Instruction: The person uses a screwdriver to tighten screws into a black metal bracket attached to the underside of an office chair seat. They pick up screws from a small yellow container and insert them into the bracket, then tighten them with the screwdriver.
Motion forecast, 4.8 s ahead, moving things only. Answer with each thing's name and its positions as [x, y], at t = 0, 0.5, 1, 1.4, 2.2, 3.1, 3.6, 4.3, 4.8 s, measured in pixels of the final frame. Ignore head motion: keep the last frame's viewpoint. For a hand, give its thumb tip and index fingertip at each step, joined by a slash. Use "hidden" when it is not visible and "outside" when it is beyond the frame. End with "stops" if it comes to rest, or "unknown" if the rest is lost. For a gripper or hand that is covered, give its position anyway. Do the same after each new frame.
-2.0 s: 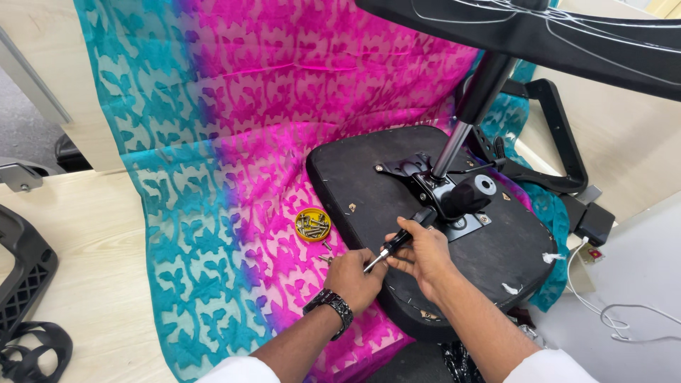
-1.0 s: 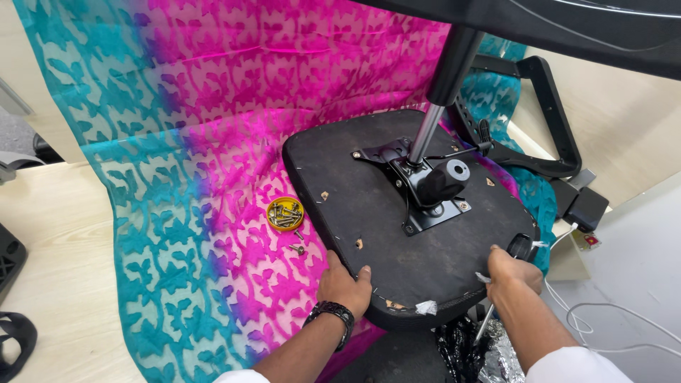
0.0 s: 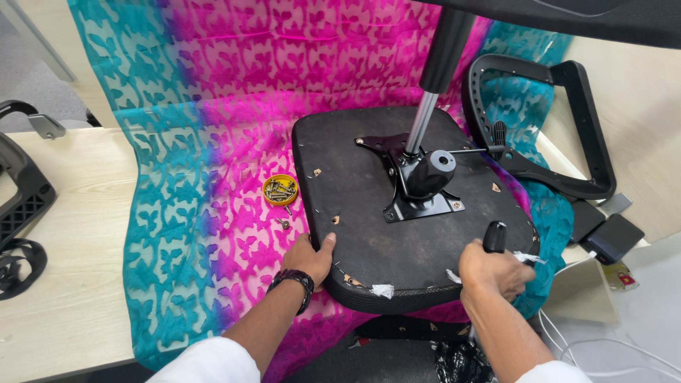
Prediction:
black-handled screwdriver: [487, 264] [384, 224] [355, 224] stops
small yellow container of screws: [280, 190] [280, 190] [280, 190] [279, 187] [230, 210] [224, 217] stops
left hand: [331, 236]/[313, 241] [254, 245]/[222, 236] [271, 209]/[246, 187] [293, 196]/[269, 172] [251, 220]/[228, 198] [236, 235]/[226, 218] [241, 233]/[230, 226] [223, 212]/[221, 212] [238, 215]/[237, 206]
right hand: [471, 237]/[485, 250] [356, 227]/[372, 228] [323, 214]/[338, 222] [327, 210]/[342, 219] stops

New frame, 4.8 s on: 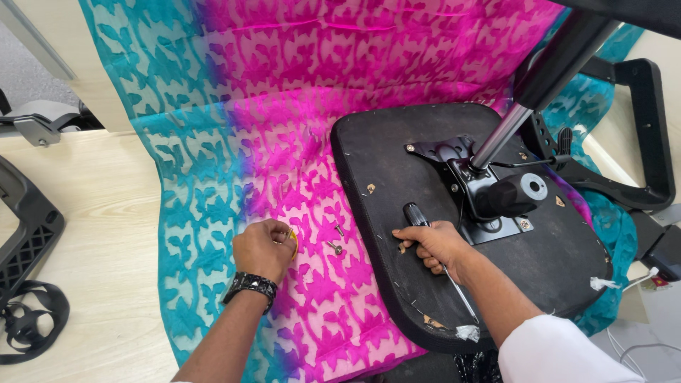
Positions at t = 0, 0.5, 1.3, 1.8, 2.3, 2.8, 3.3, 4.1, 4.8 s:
black-handled screwdriver: [432, 248] [433, 249] [433, 248] [439, 251] [462, 262] [464, 258] [464, 260] [464, 262] [481, 251]
metal screw with washer: [335, 248] [336, 248] [335, 229] [361, 236] [387, 241] [412, 306] [424, 310] [420, 300] [424, 303]
left hand: [291, 241]/[287, 229] [332, 252]/[323, 236] [328, 223]/[334, 227] [362, 234]/[362, 236] [389, 241]/[392, 238] [419, 303]/[422, 302] [432, 310]/[430, 305] [445, 318]/[432, 305] [444, 318]/[434, 312]
right hand: [397, 233]/[413, 245] [397, 232]/[412, 245] [397, 233]/[413, 244] [406, 234]/[416, 246] [430, 245]/[441, 254] [431, 246]/[446, 251] [432, 249]/[446, 253] [434, 253]/[441, 254] [475, 230]/[484, 197]

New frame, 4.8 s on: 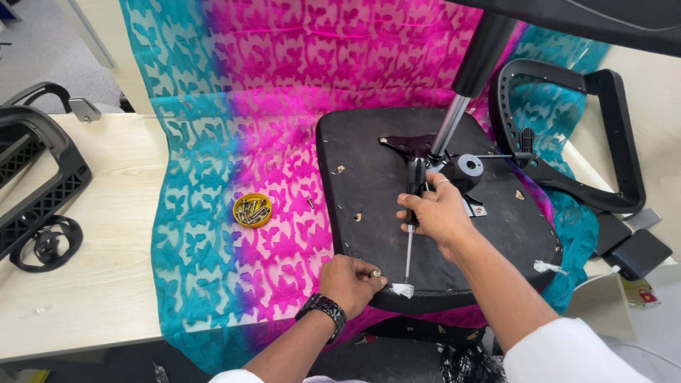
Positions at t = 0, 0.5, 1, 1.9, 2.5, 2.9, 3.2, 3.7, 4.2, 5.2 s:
black-handled screwdriver: [413, 218] [410, 215] [403, 224] [409, 225] [395, 223] stops
right hand: [403, 196]/[421, 174] [401, 206]/[462, 156] [393, 221]/[446, 175] [393, 226]/[435, 176] [384, 222]/[427, 169] [380, 223]/[423, 171] [373, 226]/[415, 177] [380, 218]/[410, 180] [384, 216]/[404, 177] [375, 220]/[405, 180]

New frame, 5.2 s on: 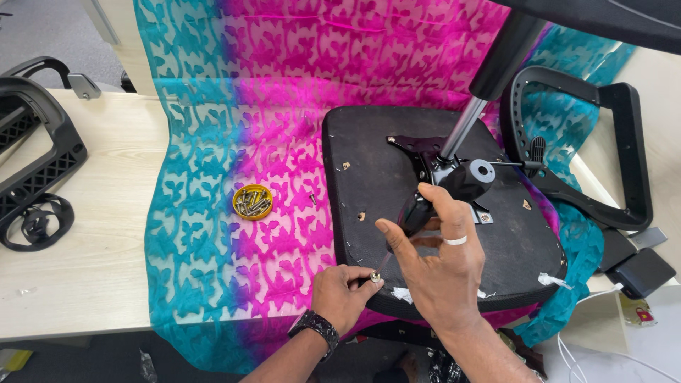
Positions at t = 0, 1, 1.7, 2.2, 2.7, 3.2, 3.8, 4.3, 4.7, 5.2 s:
right hand: [386, 225]/[422, 185] [389, 223]/[423, 189] [414, 217]/[444, 185] [411, 220]/[444, 185] [404, 222]/[437, 183] [402, 225]/[433, 189] [411, 220]/[437, 181] [393, 223]/[423, 183] [404, 226]/[436, 185] [401, 225]/[430, 184]

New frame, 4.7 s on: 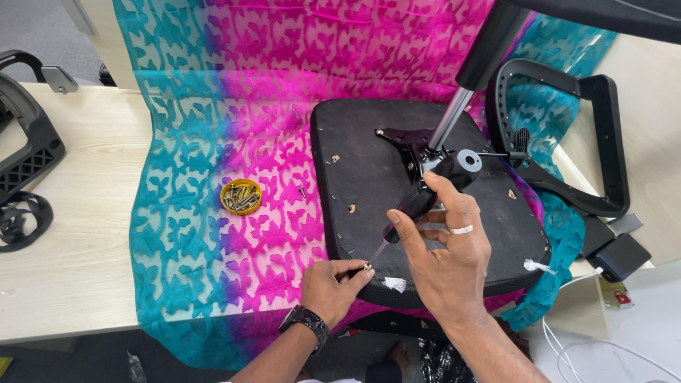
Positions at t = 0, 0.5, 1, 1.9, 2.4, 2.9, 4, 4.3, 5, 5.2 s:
right hand: [397, 217]/[428, 176] [394, 216]/[422, 174] [404, 208]/[426, 170] [386, 213]/[408, 175] [399, 217]/[430, 180] [403, 211]/[426, 174] [412, 214]/[438, 177] [409, 217]/[437, 183] stops

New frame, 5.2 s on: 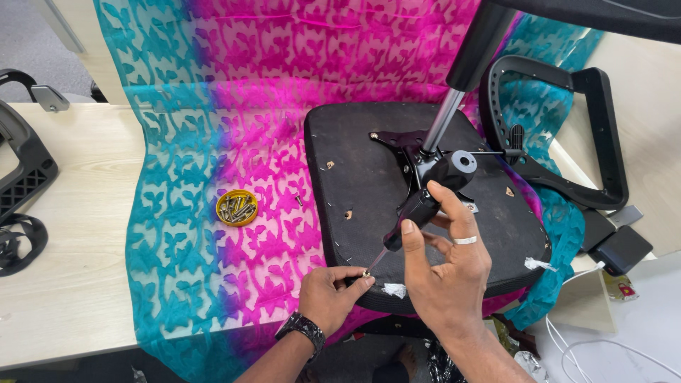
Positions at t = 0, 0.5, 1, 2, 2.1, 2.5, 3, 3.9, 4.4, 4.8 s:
right hand: [406, 224]/[430, 186] [403, 225]/[434, 188] [412, 227]/[437, 189] [404, 217]/[434, 183] [403, 217]/[430, 183] [399, 221]/[432, 179] [393, 234]/[436, 178] [391, 236]/[430, 178] [396, 228]/[429, 173] [395, 226]/[428, 175]

